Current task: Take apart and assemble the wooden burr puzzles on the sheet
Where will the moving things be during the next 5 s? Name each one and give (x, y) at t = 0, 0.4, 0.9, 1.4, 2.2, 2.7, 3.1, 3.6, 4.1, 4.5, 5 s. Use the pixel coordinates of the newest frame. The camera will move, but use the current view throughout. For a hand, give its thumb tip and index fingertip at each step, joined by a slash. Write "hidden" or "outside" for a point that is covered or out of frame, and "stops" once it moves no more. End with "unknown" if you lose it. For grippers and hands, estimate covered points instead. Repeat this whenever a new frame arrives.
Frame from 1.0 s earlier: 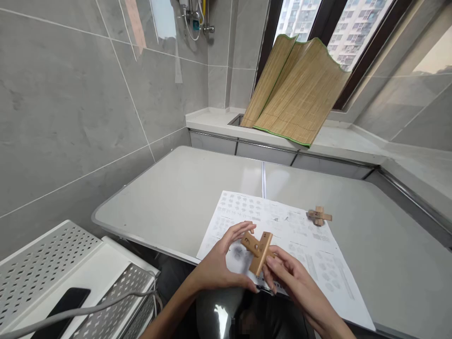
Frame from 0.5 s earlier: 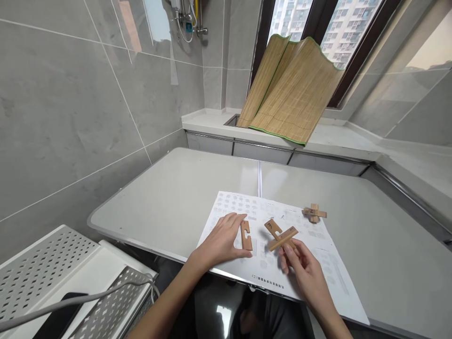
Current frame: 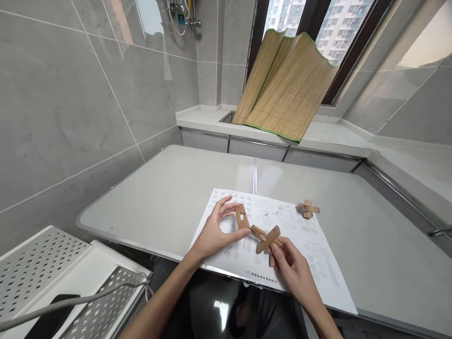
large brown wooden burr puzzle: (266, 239) (263, 238) (270, 239) (269, 236) (263, 238) (260, 238) (260, 238) (266, 235) (312, 229) (319, 227) (321, 227)
notched brown wooden puzzle piece: (242, 218) (274, 233) (273, 235) (271, 234) (263, 243) (259, 242) (259, 243) hidden hidden hidden hidden
left hand: (249, 232)/(233, 197) (282, 259)/(273, 207) (278, 253)/(282, 212) (275, 255)/(279, 212) (268, 262)/(274, 223) (261, 260)/(268, 223) (262, 260)/(268, 218) (219, 232)/(218, 219) (215, 233)/(215, 221) stops
right hand: (273, 245)/(267, 243) (272, 247)/(267, 247) (271, 247)/(269, 255) (270, 247)/(264, 247) (272, 246)/(265, 241) (273, 247)/(266, 242) (273, 246)/(266, 244) (279, 242)/(274, 242) (329, 234)/(327, 233) (335, 232)/(333, 232) (336, 238)/(339, 235)

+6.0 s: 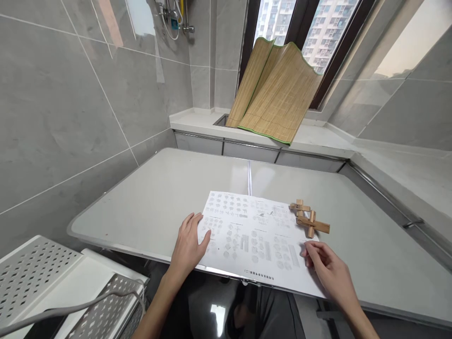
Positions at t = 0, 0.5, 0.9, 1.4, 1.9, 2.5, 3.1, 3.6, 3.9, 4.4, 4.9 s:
small light wooden burr puzzle: (299, 207) (299, 207) (299, 207) (299, 207) (280, 195) (241, 201) (244, 203) (243, 205) (243, 204) (249, 198) (248, 199)
left hand: (208, 231)/(205, 217) (206, 231)/(205, 218) (207, 229)/(207, 218) (205, 228)/(204, 217) (209, 226)/(209, 216) (248, 208)/(246, 199) (250, 211)/(244, 198) (252, 214)/(244, 201) (253, 216)/(245, 202) (239, 211)/(232, 200) (242, 205)/(242, 204)
right hand: (308, 246)/(305, 249) (305, 246)/(304, 249) (303, 244)/(302, 249) (312, 204)/(314, 202) (286, 199)/(285, 198) (248, 207)/(242, 214) (248, 208)/(244, 207) (250, 208)/(246, 207) (251, 208)/(247, 205) (255, 204)/(252, 202) (254, 204)/(250, 202)

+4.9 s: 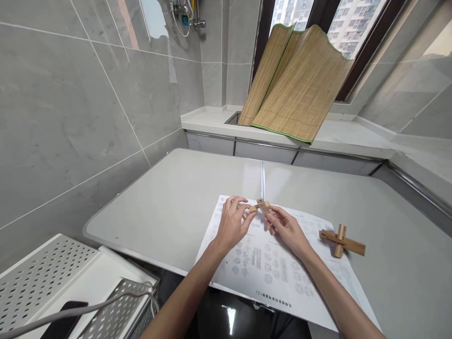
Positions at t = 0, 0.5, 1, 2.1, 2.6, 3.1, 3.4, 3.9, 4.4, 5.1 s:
small light wooden burr puzzle: (261, 206) (262, 208) (257, 207) (245, 213) (245, 215) (245, 216) (245, 217) (245, 217) (230, 207) (225, 202)
left hand: (254, 213)/(254, 211) (255, 213)/(255, 212) (235, 208)/(231, 212) (249, 224)/(243, 204) (250, 226)/(245, 204) (252, 228)/(246, 205) (253, 230)/(248, 206) (251, 228)/(246, 207) (237, 213)/(229, 195) (232, 209)/(224, 193)
right hand: (268, 214)/(264, 210) (266, 218)/(262, 216) (264, 215)/(265, 217) (259, 219)/(263, 223) (256, 219)/(259, 221) (255, 220)/(256, 221) (257, 221)/(254, 223) (258, 221)/(254, 224) stops

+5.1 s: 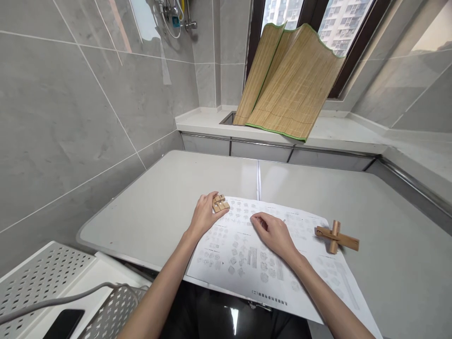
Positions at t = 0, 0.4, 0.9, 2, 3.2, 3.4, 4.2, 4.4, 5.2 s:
large brown wooden burr puzzle: (335, 237) (335, 237) (311, 227) (260, 212) (259, 212) (258, 210) (259, 215) (258, 214) (257, 211)
left hand: (228, 210)/(219, 194) (227, 208)/(219, 190) (268, 223)/(266, 215) (271, 229)/(259, 201) (267, 226)/(259, 204) (268, 225)/(260, 203) (273, 234)/(269, 208) (271, 230)/(267, 204) (261, 205)/(266, 204)
right hand: (255, 218)/(252, 224) (314, 234)/(311, 229) (325, 229)/(321, 230) (269, 215)/(269, 214) (265, 219)/(265, 224) (264, 220)/(264, 225) (259, 228)/(266, 234) (259, 228)/(266, 234) (264, 218)/(266, 201)

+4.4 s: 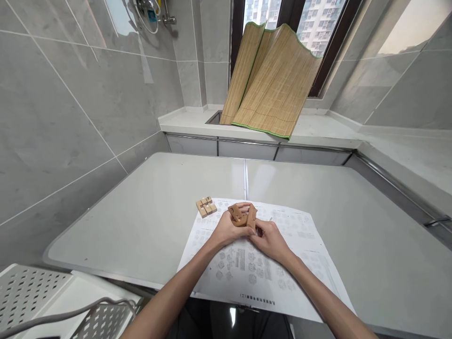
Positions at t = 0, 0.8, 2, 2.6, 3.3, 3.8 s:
left hand: (257, 234)/(253, 206) (247, 208)/(253, 206) (249, 210)/(258, 211) (236, 198)/(243, 202) (239, 209)/(238, 210) (239, 210)/(240, 208)
right hand: (247, 231)/(254, 237) (250, 221)/(252, 203) (249, 232)/(257, 201) (251, 230)/(254, 204) (255, 230)/(258, 204) (253, 238)/(252, 207)

